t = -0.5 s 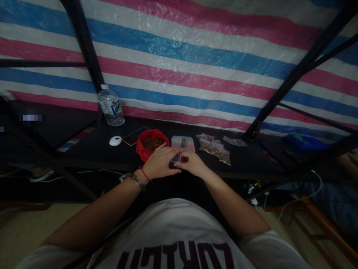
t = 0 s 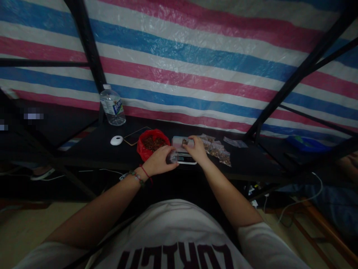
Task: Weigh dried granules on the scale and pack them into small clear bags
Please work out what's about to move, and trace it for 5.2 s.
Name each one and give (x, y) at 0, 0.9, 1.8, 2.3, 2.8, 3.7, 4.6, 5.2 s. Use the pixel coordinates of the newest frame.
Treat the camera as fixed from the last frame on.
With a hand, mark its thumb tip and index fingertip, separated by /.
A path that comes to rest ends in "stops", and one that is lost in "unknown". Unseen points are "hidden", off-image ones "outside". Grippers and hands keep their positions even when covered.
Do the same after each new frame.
small clear measuring cup: (185, 142) (181, 152) (171, 147) (160, 146) (159, 145) (161, 144) (157, 147) (160, 142)
small clear plastic bag: (173, 157) (174, 156) (146, 137) (152, 148) (149, 144) (145, 150) (149, 150) (140, 142)
left hand: (177, 164)/(177, 152) (180, 164)/(177, 151) (153, 140)/(148, 138) (155, 154)/(153, 149) (153, 149)/(152, 145) (148, 157)/(149, 152) (153, 154)/(151, 152) (147, 147)/(145, 145)
right hand: (184, 146)/(186, 140) (180, 159)/(180, 150) (171, 152)/(169, 143) (164, 148)/(157, 148) (162, 149)/(156, 148) (162, 150)/(158, 145) (159, 153)/(153, 150) (161, 148)/(157, 142)

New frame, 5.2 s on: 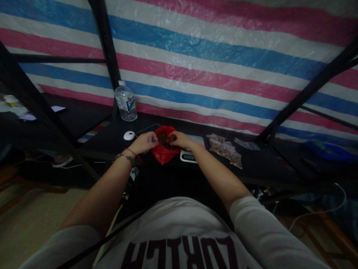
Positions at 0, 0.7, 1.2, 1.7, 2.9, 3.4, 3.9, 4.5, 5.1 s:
small clear measuring cup: (171, 139) (169, 138) (168, 137) (180, 137) (195, 141) stops
small clear plastic bag: (152, 138) (154, 139) (153, 136) (151, 134) (166, 138) (172, 149) (173, 147) (185, 173) (183, 173)
left hand: (158, 144)/(156, 142) (159, 143)/(156, 141) (158, 141)/(156, 139) (158, 138)/(154, 136) (175, 144)/(170, 139) (180, 156)/(176, 155) (181, 153)/(177, 148) (187, 183)/(188, 176) (185, 183)/(187, 176)
right hand: (171, 145)/(168, 139) (164, 144)/(159, 139) (168, 142)/(166, 136) (180, 141)/(180, 134) (210, 146)/(207, 145) (214, 149)/(211, 150) (216, 148)/(213, 148) (173, 142)/(169, 142) (172, 143)/(168, 143)

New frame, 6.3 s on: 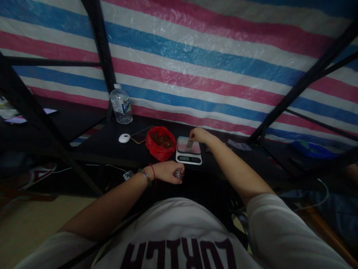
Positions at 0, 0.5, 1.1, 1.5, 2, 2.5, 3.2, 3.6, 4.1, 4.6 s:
right hand: (193, 139)/(190, 139) (191, 138)/(188, 137) (193, 131)/(192, 133) (178, 136)/(174, 135) (165, 146)/(161, 146) (167, 142)/(163, 142) (193, 137)/(190, 136) stops

